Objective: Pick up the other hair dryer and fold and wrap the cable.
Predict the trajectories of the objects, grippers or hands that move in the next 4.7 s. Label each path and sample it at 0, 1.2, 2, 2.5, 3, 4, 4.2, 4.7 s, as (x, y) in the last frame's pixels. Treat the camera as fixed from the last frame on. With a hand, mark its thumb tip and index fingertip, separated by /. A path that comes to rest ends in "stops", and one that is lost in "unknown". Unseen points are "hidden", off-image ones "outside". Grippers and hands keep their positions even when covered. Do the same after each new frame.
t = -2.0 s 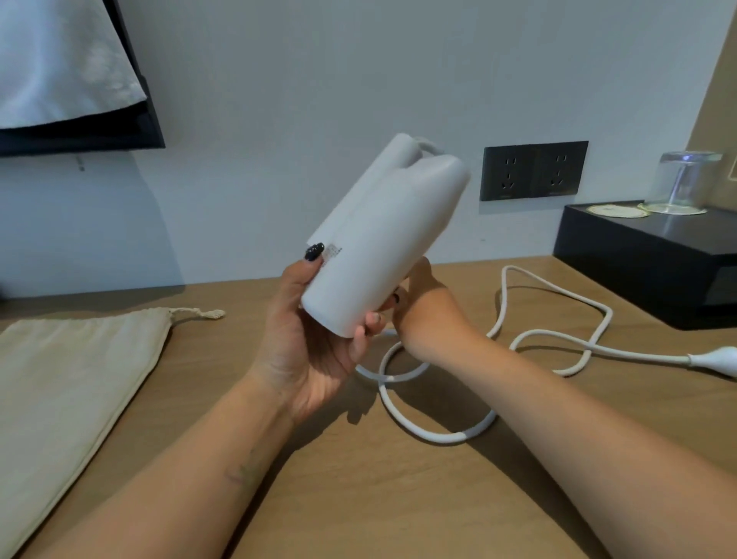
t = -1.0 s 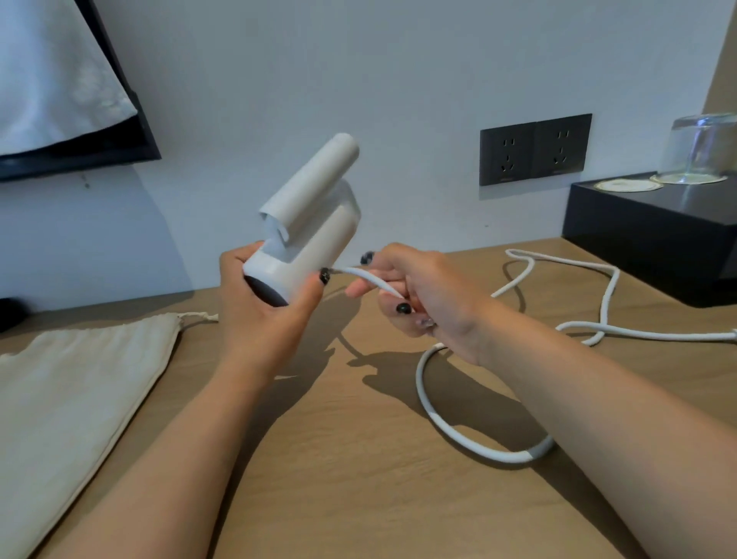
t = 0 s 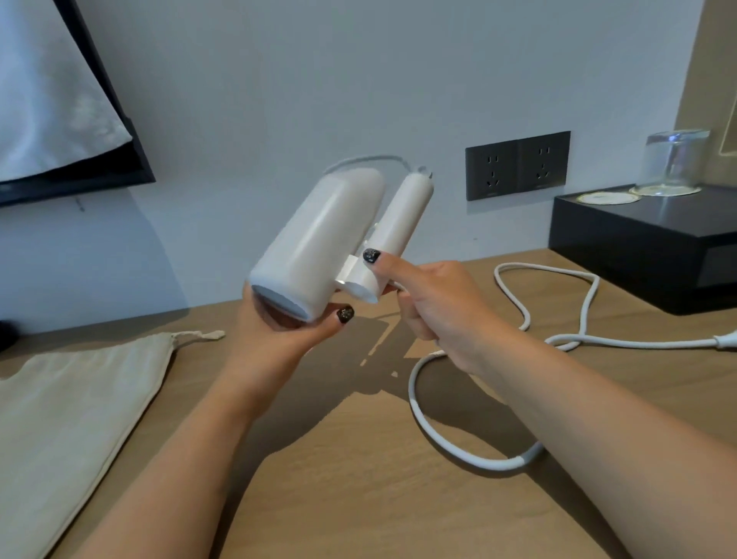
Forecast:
white folding hair dryer with cord: (340, 240) (366, 257) (366, 254) (341, 252) (348, 269) (382, 283) (377, 283) (311, 257)
left hand: (354, 312)/(308, 257) (371, 329)/(315, 238) (352, 317)/(369, 299) (356, 318)/(313, 272) (349, 332)/(314, 284) (356, 351)/(377, 325) (364, 350)/(370, 313) (332, 305)/(295, 290)
right hand: (369, 259)/(379, 301) (337, 285)/(363, 339) (374, 256)/(368, 298) (366, 272)/(388, 325) (379, 250)/(364, 312) (405, 291)/(380, 278) (385, 279)/(396, 302) (429, 215)/(402, 287)

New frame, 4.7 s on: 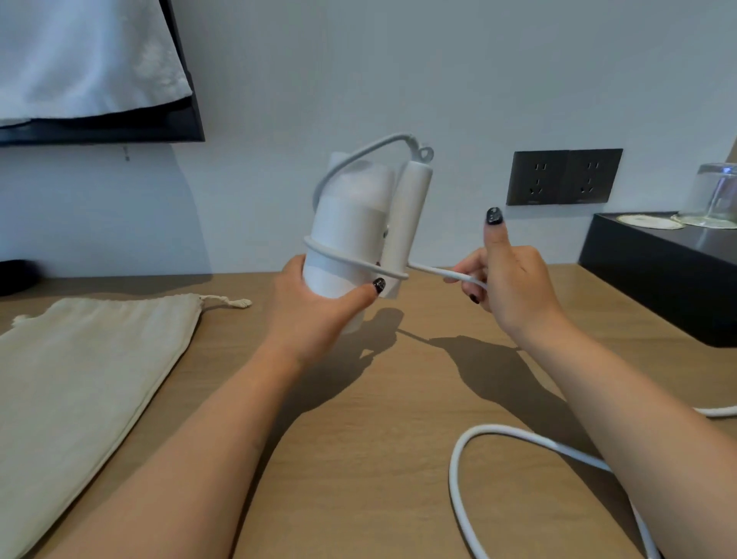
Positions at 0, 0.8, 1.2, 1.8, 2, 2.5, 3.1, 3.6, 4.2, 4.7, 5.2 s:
white folding hair dryer with cord: (363, 236) (431, 265) (438, 257) (393, 243) (394, 244) (409, 264) (433, 260) (421, 249) (393, 249) (432, 272) (438, 264)
left hand: (381, 287)/(338, 268) (412, 318)/(381, 258) (401, 294)/(413, 290) (400, 299)/(358, 254) (403, 305)/(349, 248) (389, 322)/(371, 259) (413, 337)/(379, 276) (382, 283)/(384, 275) (390, 293)/(356, 245) (401, 319)/(395, 246) (433, 355)/(417, 321)
right hand: (491, 210)/(447, 279) (421, 248)/(435, 287) (449, 250)/(446, 278) (432, 246)/(429, 304) (433, 246)/(430, 307) (441, 234)/(421, 309) (473, 234)/(448, 276) (448, 241)/(444, 282) (440, 253)/(422, 313) (446, 233)/(426, 296) (464, 243)/(440, 269)

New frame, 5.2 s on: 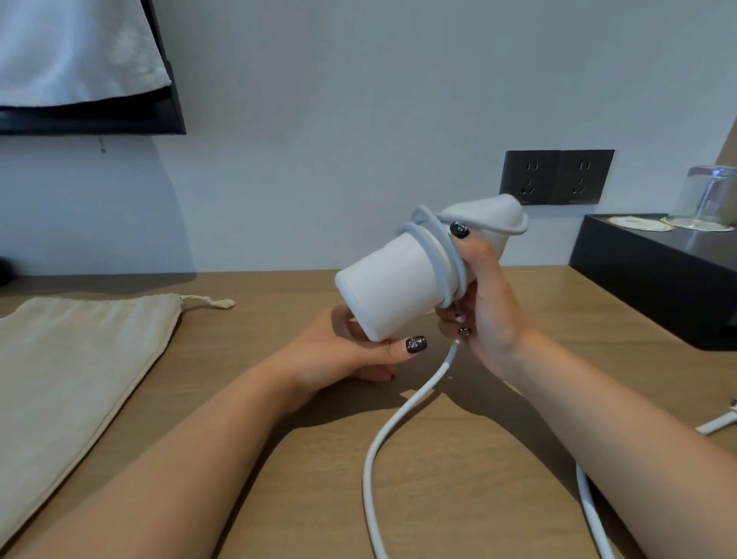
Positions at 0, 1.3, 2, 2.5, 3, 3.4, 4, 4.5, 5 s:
white folding hair dryer with cord: (426, 265) (379, 242) (418, 274) (422, 285) (386, 255) (387, 260) (415, 263) (422, 282) (388, 252)
left hand: (420, 360)/(405, 324) (385, 309)/(345, 265) (371, 326)/(375, 258) (395, 341)/(418, 332) (384, 310)/(365, 289) (382, 318)/(350, 274) (397, 329)/(369, 244) (397, 328)/(417, 323) (391, 303)/(366, 270)
right hand: (453, 244)/(429, 271) (424, 257)/(408, 299) (440, 234)/(404, 303) (457, 249)/(412, 268) (435, 244)/(440, 293) (426, 261)/(441, 315) (425, 245)/(402, 284) (446, 274)/(403, 256) (433, 251)/(431, 304)

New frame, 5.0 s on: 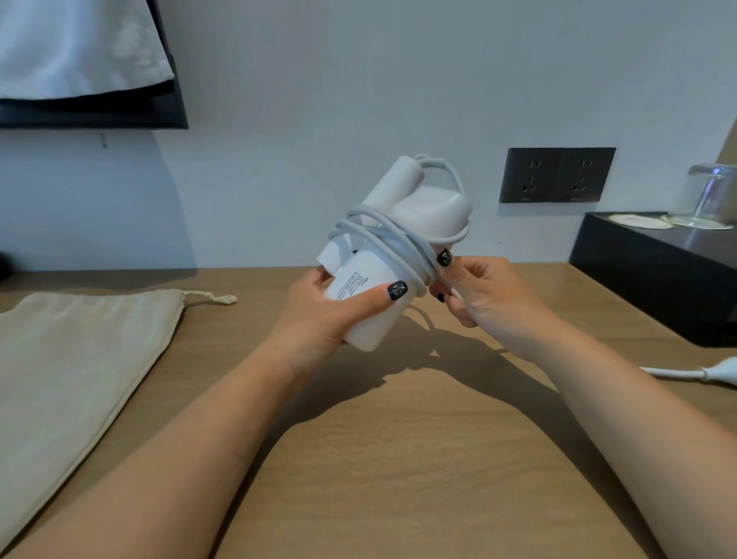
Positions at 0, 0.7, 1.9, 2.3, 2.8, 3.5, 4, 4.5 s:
white folding hair dryer with cord: (394, 248) (409, 261) (414, 273) (388, 271) (405, 263) (424, 272) (400, 259) (418, 277)
left hand: (397, 299)/(371, 266) (390, 324)/(366, 237) (409, 336)/(402, 301) (392, 319)/(366, 286) (404, 316)/(365, 258) (392, 304)/(411, 295) (401, 329)/(357, 238) (410, 349)/(358, 241)
right hand: (439, 247)/(435, 300) (449, 220)/(396, 276) (447, 246)/(444, 289) (430, 251)/(451, 306) (416, 244)/(403, 286) (442, 255)/(423, 282) (425, 260)/(403, 270) (398, 274)/(422, 272)

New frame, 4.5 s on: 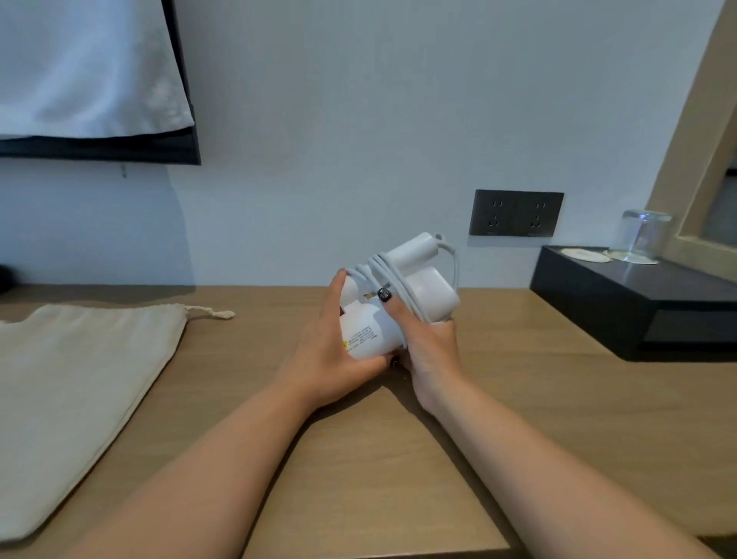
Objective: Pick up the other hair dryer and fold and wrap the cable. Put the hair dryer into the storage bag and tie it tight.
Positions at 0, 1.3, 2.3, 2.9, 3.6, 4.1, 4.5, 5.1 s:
white folding hair dryer with cord: (395, 297) (431, 338) (482, 324) (499, 325) (507, 321) (476, 404) (451, 536) (424, 510)
beige drawstring storage bag: (71, 392) (214, 364) (361, 248) (387, 357) (338, 348) (318, 377) (306, 359) (368, 367)
left hand: (387, 358)/(347, 267) (221, 400)/(227, 419) (313, 202)/(283, 180) (342, 368)/(348, 340) (350, 405)/(338, 364) (320, 408)/(328, 440) (312, 362)/(323, 400) (335, 384)/(352, 402)
right hand: (378, 295)/(400, 293) (433, 326)/(445, 316) (520, 321)/(481, 324) (545, 325)/(499, 329) (566, 324)/(471, 321) (529, 352)/(453, 354) (482, 433)/(405, 456) (433, 432)/(372, 448)

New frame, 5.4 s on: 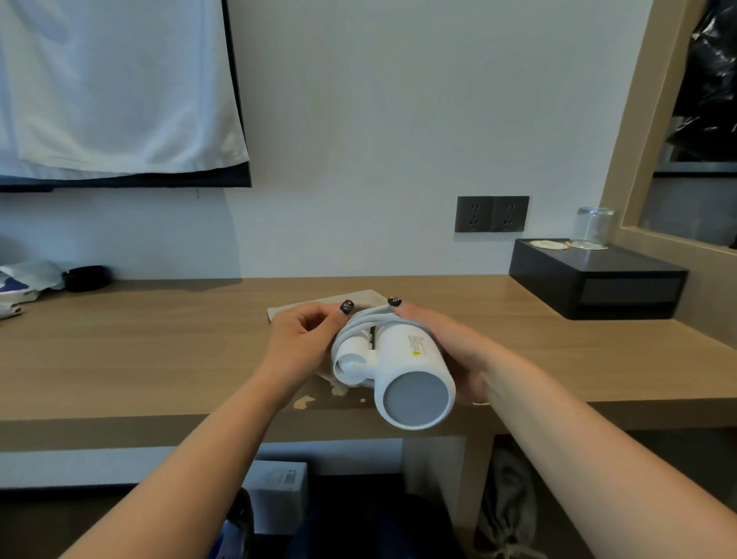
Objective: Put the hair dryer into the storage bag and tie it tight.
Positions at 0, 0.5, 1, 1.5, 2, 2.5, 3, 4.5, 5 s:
white folding hair dryer with cord: (391, 357) (393, 373) (399, 373) (405, 358) (398, 350) (394, 343) (392, 343) (381, 337) (369, 341)
beige drawstring storage bag: (357, 300) (338, 313) (344, 321) (350, 322) (338, 322) (321, 315) (316, 312) (366, 302) (352, 308)
left hand: (346, 308)/(354, 321) (349, 330)/(356, 343) (350, 365)/(358, 364) (357, 373)/(345, 348) (330, 380)/(328, 351) (401, 396)/(388, 295) (389, 395)/(383, 301) (389, 356)/(370, 321) (350, 363)/(309, 295)
right hand: (384, 312)/(383, 340) (376, 324)/(389, 349) (393, 349)/(408, 346) (399, 323)/(421, 336) (397, 313)/(426, 324) (439, 364)/(440, 333) (433, 366)/(422, 330) (425, 367)/(417, 362) (379, 342)/(366, 303)

